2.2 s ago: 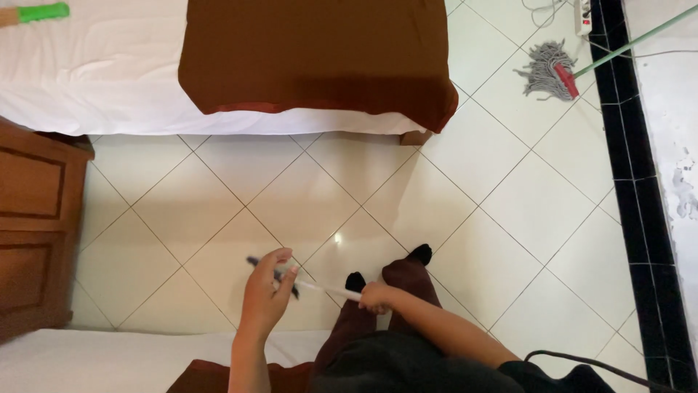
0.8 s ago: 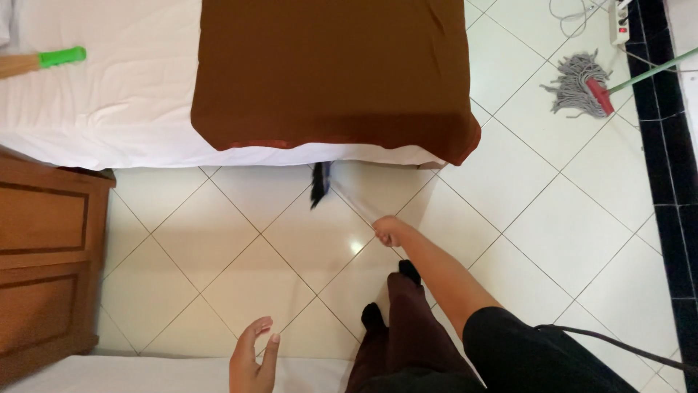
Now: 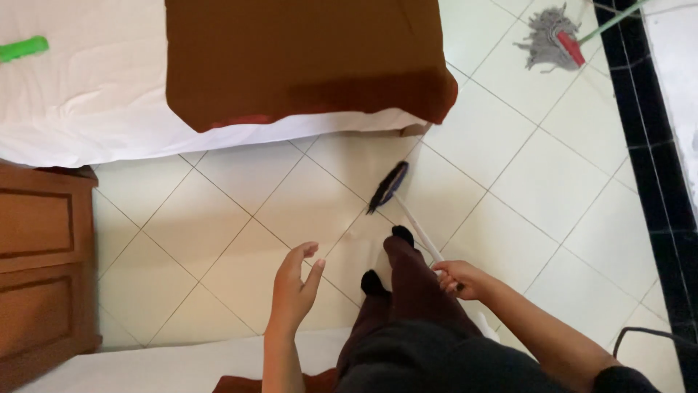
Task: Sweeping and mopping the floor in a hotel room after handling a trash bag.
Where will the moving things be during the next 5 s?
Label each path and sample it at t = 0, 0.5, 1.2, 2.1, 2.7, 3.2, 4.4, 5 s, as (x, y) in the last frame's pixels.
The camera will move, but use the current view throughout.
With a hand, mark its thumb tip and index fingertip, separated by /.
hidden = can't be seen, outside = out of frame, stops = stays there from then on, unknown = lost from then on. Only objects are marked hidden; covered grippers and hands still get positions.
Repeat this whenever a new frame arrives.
blue broom with black bristles and white handle: (413, 222) (347, 248) (426, 221) (559, 144) (568, 303) (582, 162) (616, 178) (697, 311)
left hand: (321, 260)/(313, 246) (332, 263)/(325, 249) (379, 201)/(373, 189) (507, 95)/(506, 84) (585, 48)/(592, 38) (606, 96)/(614, 87) (691, 151)/outside outside
right hand: (436, 265)/(438, 271) (394, 282)/(398, 287) (485, 266)/(482, 266) (556, 224)/(555, 229) (539, 277)/(544, 281) (560, 221)/(559, 221) (597, 258)/(593, 255) (632, 293)/(638, 296)

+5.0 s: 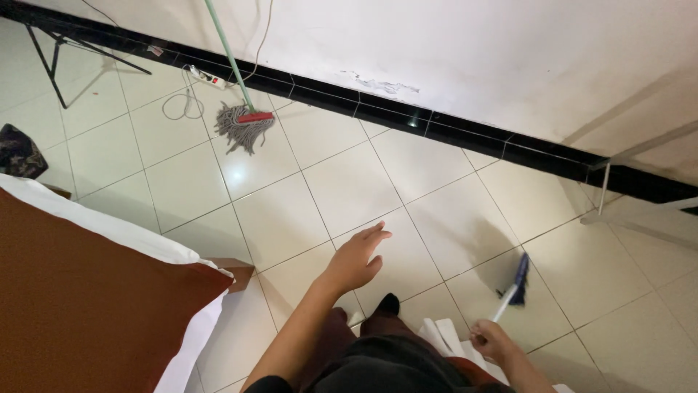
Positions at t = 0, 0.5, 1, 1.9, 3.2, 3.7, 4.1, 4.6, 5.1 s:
blue broom with black bristles and white handle: (509, 295) (354, 192) (514, 242) (412, 161) (505, 165) (475, 178) (450, 120) (566, 141) (454, 74)
left hand: (377, 259)/(388, 236) (367, 218)/(376, 197) (364, 181)/(361, 169) (352, 114)/(359, 115) (456, 126)/(454, 112) (435, 126)/(429, 113) (455, 103)/(449, 90) (433, 63)/(427, 51) (437, 40)/(433, 28)
right hand: (475, 323)/(479, 327) (417, 261)/(412, 260) (500, 272)/(503, 272) (430, 234)/(428, 236) (533, 226)/(530, 227) (441, 202)/(439, 203) (498, 169)/(495, 169) (537, 165)/(541, 162) (487, 121)/(488, 122)

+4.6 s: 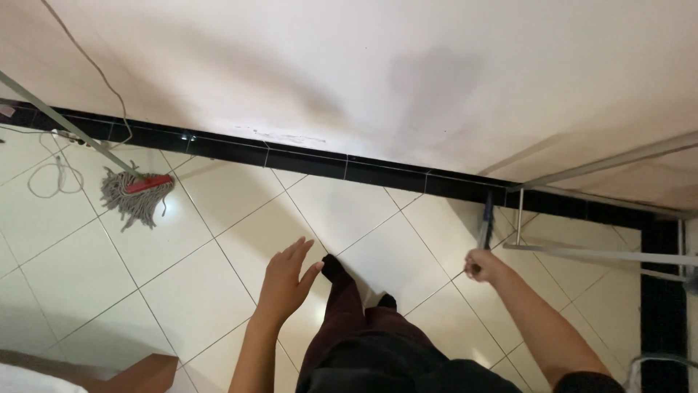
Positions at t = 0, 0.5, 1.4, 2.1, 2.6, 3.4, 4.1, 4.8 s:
blue broom with black bristles and white handle: (485, 231) (355, 196) (313, 233) (450, 228) (320, 251) (366, 187) (273, 175) (302, 144)
left hand: (321, 263)/(311, 240) (318, 238)/(310, 216) (289, 235)/(276, 218) (319, 272)/(309, 244) (301, 269)/(294, 233) (233, 195)/(210, 178) (197, 180)/(180, 173) (169, 155)/(153, 152)
right hand: (465, 260)/(469, 258) (404, 244)/(406, 246) (347, 258)/(353, 254) (453, 243)/(456, 241) (356, 257)/(358, 255) (356, 217)/(358, 212) (331, 185)/(330, 188) (295, 168)/(296, 163)

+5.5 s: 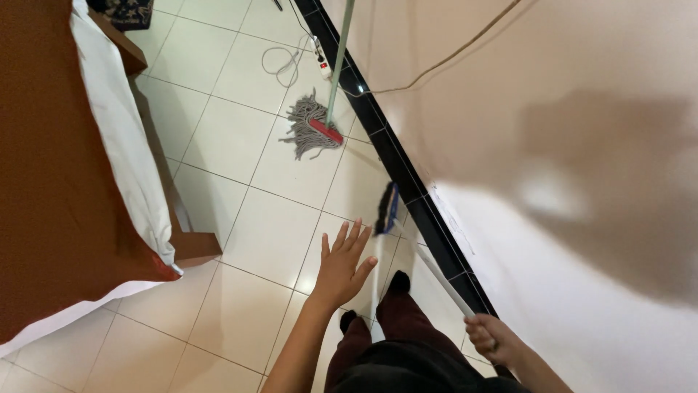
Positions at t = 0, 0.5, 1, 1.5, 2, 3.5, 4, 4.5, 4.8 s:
blue broom with black bristles and white handle: (420, 255) (447, 295) (407, 204) (422, 251) (399, 154) (390, 138) (374, 133) (387, 155) (365, 148)
gray string mop with green handle: (341, 52) (341, 52) (341, 52) (341, 52) (341, 52) (281, 90) (256, 135) (239, 162) (231, 175)
left hand: (376, 257)/(369, 227) (385, 219)/(377, 192) (353, 191)/(347, 169) (322, 143)/(320, 124) (332, 69)/(333, 53) (280, 79)/(276, 96) (246, 127)/(246, 146) (231, 155)/(231, 173) (234, 165)/(232, 182)
right hand: (467, 321)/(473, 323) (460, 278)/(461, 280) (445, 263)/(443, 263) (407, 257)/(411, 261) (426, 214)/(423, 216) (398, 171)/(401, 170) (375, 173)/(374, 173) (388, 194)/(389, 194) (367, 170)/(367, 171)

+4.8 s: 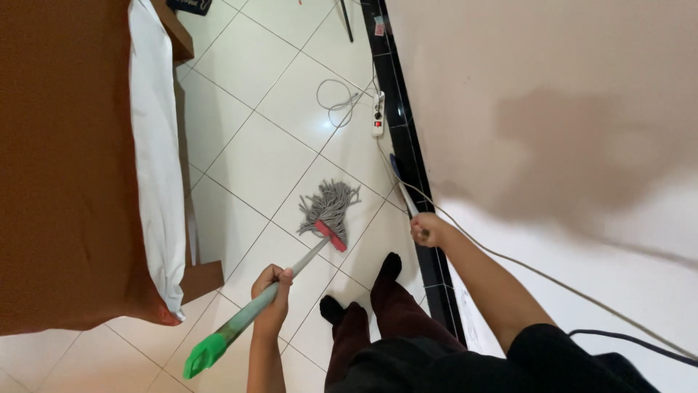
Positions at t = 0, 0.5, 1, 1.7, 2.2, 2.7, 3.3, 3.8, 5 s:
blue broom with black bristles and white handle: (407, 199) (438, 239) (417, 220) (372, 241) (364, 209) (375, 219) (386, 208) (422, 306) outside
gray string mop with green handle: (284, 279) (289, 288) (296, 289) (264, 301) (240, 278) (224, 243) (186, 210) (394, 219) outside
left hand: (288, 267)/(285, 285) (288, 279)/(286, 295) (287, 281)/(286, 296) (265, 291)/(265, 304) (244, 264)/(244, 275) (212, 232)/(214, 239) (171, 192)/(187, 205) (415, 223)/(421, 224) outside
right hand: (410, 223)/(411, 225) (473, 288)/(476, 295) (425, 259)/(425, 270) (380, 271)/(388, 272) (408, 268)/(411, 270) (386, 249)/(392, 250) (432, 265)/(433, 266) outside outside

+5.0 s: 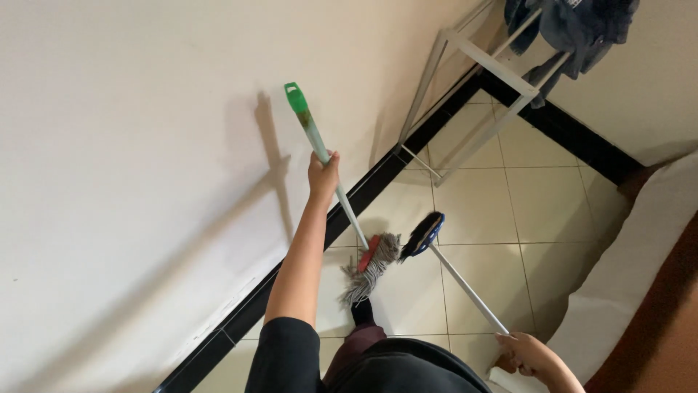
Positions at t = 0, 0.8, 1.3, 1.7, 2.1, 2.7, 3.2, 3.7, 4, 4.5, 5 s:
blue broom with black bristles and white handle: (458, 278) (438, 171) (494, 149) (449, 131) (521, 153) (474, 124) (510, 110) (492, 98) (555, 96) (492, 78) (557, 79)
gray string mop with green handle: (337, 186) (344, 110) (363, 68) (363, 68) (363, 68) hidden hidden hidden hidden hidden hidden
left hand: (339, 154)/(333, 155) (403, 131)/(383, 112) (451, 82)/(449, 73) (480, 57)/(482, 52) (497, 42)/(501, 37) (537, 19)/(545, 12) (552, 4)/outside outside outside outside outside
right hand: (501, 336)/(501, 346) (465, 204)/(466, 207) (496, 190)/(494, 190) (457, 152)/(457, 155) (515, 179)/(512, 182) (476, 147)/(476, 150) (497, 136)/(495, 139) (495, 118)/(494, 125) (549, 111)/(546, 116) (500, 89)/(500, 97) (554, 93)/(551, 97)

